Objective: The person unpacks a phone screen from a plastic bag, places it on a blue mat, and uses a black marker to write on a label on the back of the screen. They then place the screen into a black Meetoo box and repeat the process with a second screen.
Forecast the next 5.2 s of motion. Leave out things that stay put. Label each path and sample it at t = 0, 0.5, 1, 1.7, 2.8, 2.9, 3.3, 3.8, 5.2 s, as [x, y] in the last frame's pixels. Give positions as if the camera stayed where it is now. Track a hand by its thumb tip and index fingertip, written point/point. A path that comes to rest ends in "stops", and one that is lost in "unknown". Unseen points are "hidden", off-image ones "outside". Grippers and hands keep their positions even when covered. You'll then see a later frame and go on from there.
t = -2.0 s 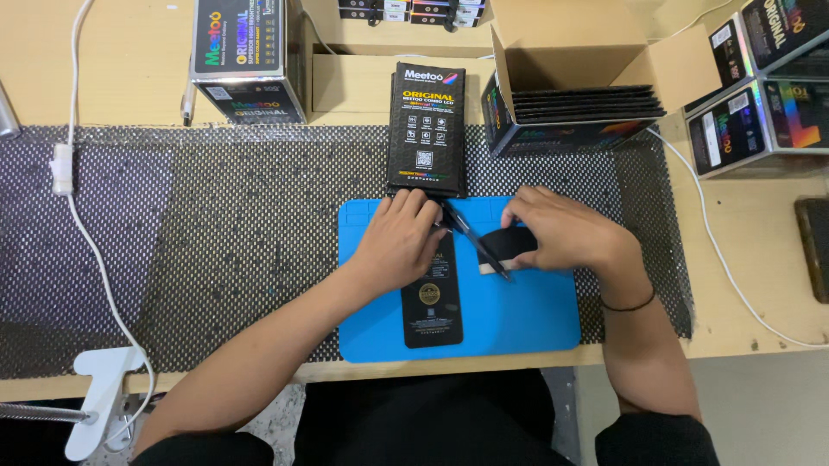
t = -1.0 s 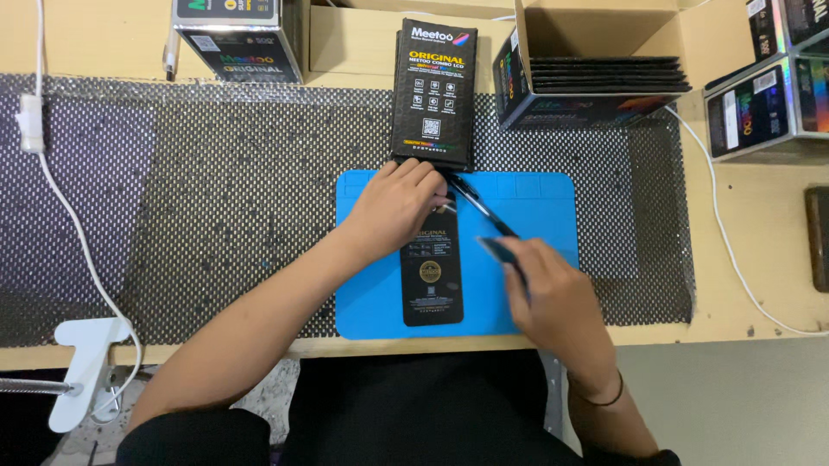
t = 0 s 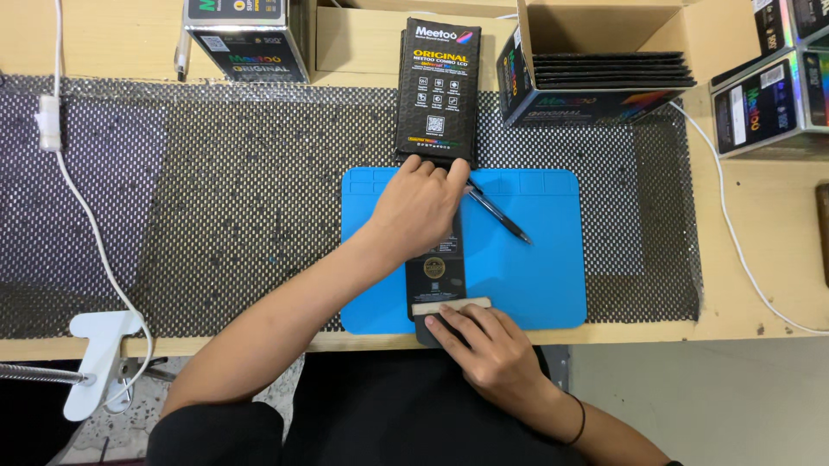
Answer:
phone screen with printed protective film: [435, 254] [435, 254] [428, 255] [432, 255] [433, 253] [434, 254] [432, 254] [414, 253] [485, 140]
black squeegee with white felt edge: [447, 320] [437, 318] [420, 239] [415, 241] [507, 255] [510, 245] [533, 254] stops
black pen: [497, 212] [497, 212] [478, 208] [495, 183] stops
left hand: [471, 186]/[454, 185] [467, 181]/[452, 182] [447, 167]/[433, 157] [419, 171]/[408, 176] [428, 192]/[413, 189] [428, 195]/[413, 190] [421, 211]/[377, 224] [428, 179]/[374, 234] [487, 238]/[487, 240]
right hand: [449, 327]/[430, 318] [450, 321]/[428, 312] [443, 242]/[425, 242] [441, 236]/[418, 228] [502, 257]/[483, 265] [492, 245]/[495, 245] [459, 236]/[466, 233] [458, 268]/[426, 220] [512, 183]/[500, 208]

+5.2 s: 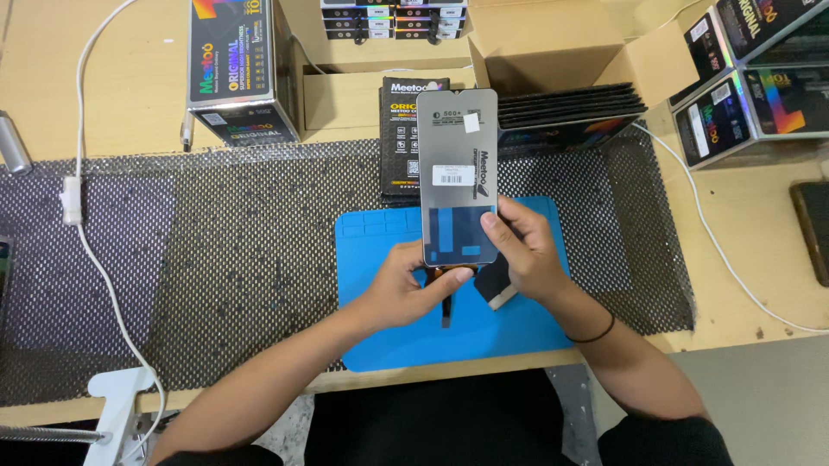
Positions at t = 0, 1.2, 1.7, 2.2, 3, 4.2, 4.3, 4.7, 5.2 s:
phone screen with printed protective film: [459, 179] [469, 172] [474, 169] [518, 142] [555, 116] [516, 134] [517, 133] [485, 156] [464, 190]
left hand: [469, 267]/[470, 269] [460, 260]/[462, 291] [464, 256]/[471, 248] [463, 265]/[487, 252] [482, 319]/[488, 317] [484, 356]/[481, 332] [485, 357]/[480, 335] [464, 275]/[468, 271] [450, 255]/[460, 264]
right hand: [488, 214]/[481, 238] [499, 217]/[482, 225] [486, 224]/[477, 233] [529, 195]/[512, 207] [564, 149]/[544, 160] [526, 170]/[506, 182] [527, 166]/[506, 179] [505, 195]/[492, 214] [470, 238]/[453, 229]

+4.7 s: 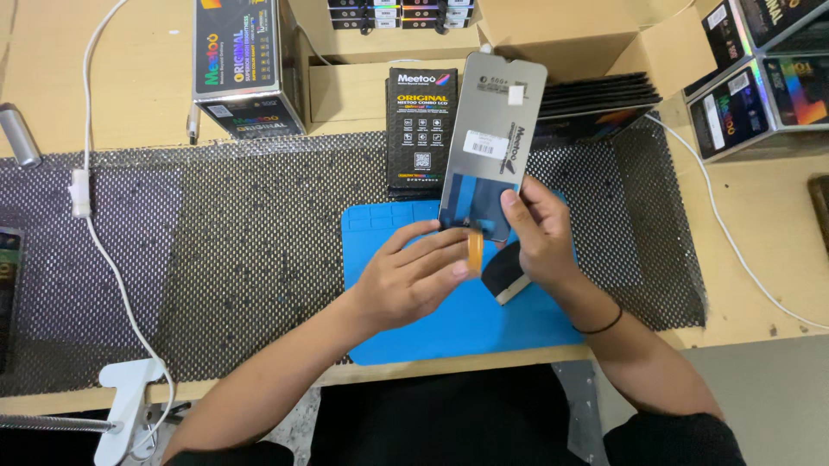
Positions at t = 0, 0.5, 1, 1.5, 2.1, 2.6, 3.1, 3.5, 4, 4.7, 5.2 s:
phone screen with printed protective film: [492, 148] [470, 183] [500, 211] [509, 193] [474, 230] [480, 238] [481, 236] [501, 212] [496, 236] [477, 269] [482, 279]
left hand: [471, 269]/[475, 265] [456, 248]/[466, 258] [470, 273]/[475, 279] [445, 252]/[412, 184] [398, 222]/[413, 222] [404, 237]/[419, 244] [401, 232]/[419, 239] [427, 230]/[430, 227] [448, 237]/[456, 228] [437, 246]/[462, 245] [438, 251]/[468, 256]
right hand: [512, 188]/[499, 207] [476, 231]/[460, 222] [530, 172]/[556, 128] [549, 170]/[575, 148] [509, 243]/[529, 227] [508, 242]/[527, 225] [512, 240]/[529, 223] [547, 210]/[554, 199] [485, 245]/[520, 230] [480, 305]/[459, 247] [481, 258]/[472, 254]

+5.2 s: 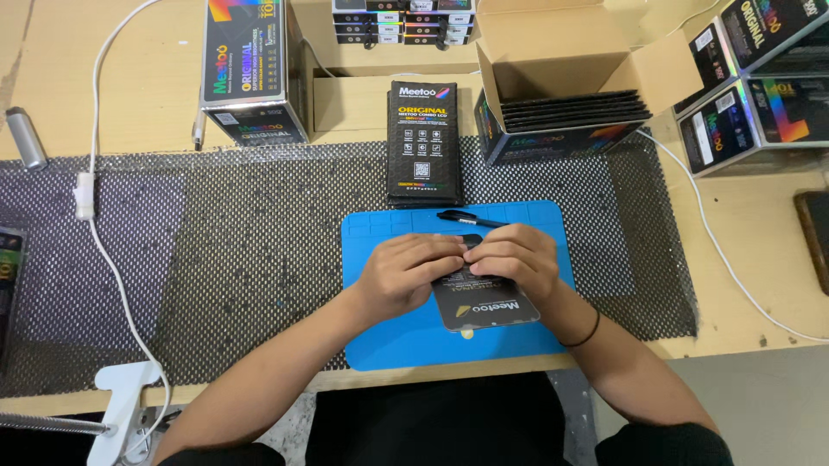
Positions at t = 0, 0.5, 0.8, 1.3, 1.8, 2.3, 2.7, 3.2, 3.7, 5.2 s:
phone screen with printed protective film: [479, 285] [478, 283] [479, 280] [451, 259] [416, 203] [451, 197] [453, 216] [451, 217] [449, 217] [457, 254]
left hand: [437, 257]/[466, 262] [448, 260]/[468, 262] [451, 258]/[470, 258] [443, 261]/[439, 247] [392, 201]/[365, 190] [412, 198]/[386, 188] [400, 200]/[392, 201] [389, 205]/[391, 202] [391, 203]/[393, 202] [471, 284]/[457, 236]
right hand: [479, 264]/[469, 261] [478, 262]/[469, 264] [477, 282]/[470, 259] [453, 245]/[464, 249] [456, 238]/[468, 207] [497, 198]/[508, 187] [507, 210]/[516, 216] [502, 206]/[518, 215] [503, 206]/[518, 215] [461, 270]/[459, 268]

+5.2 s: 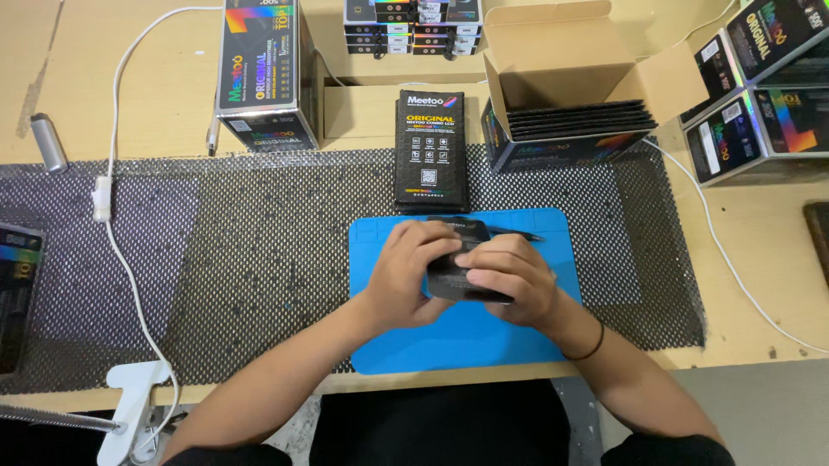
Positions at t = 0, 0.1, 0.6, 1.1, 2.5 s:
phone screen with printed protective film: [462, 260] [461, 262] [453, 274] [452, 273] [465, 275]
left hand: [476, 289]/[463, 242] [468, 312]/[453, 257] [466, 288]/[457, 279] [467, 287]/[455, 282] [469, 266]/[477, 237]
right hand: [466, 275]/[464, 273] [472, 285]/[460, 278] [455, 268]/[447, 270] [447, 279]/[448, 274] [472, 210]/[467, 228]

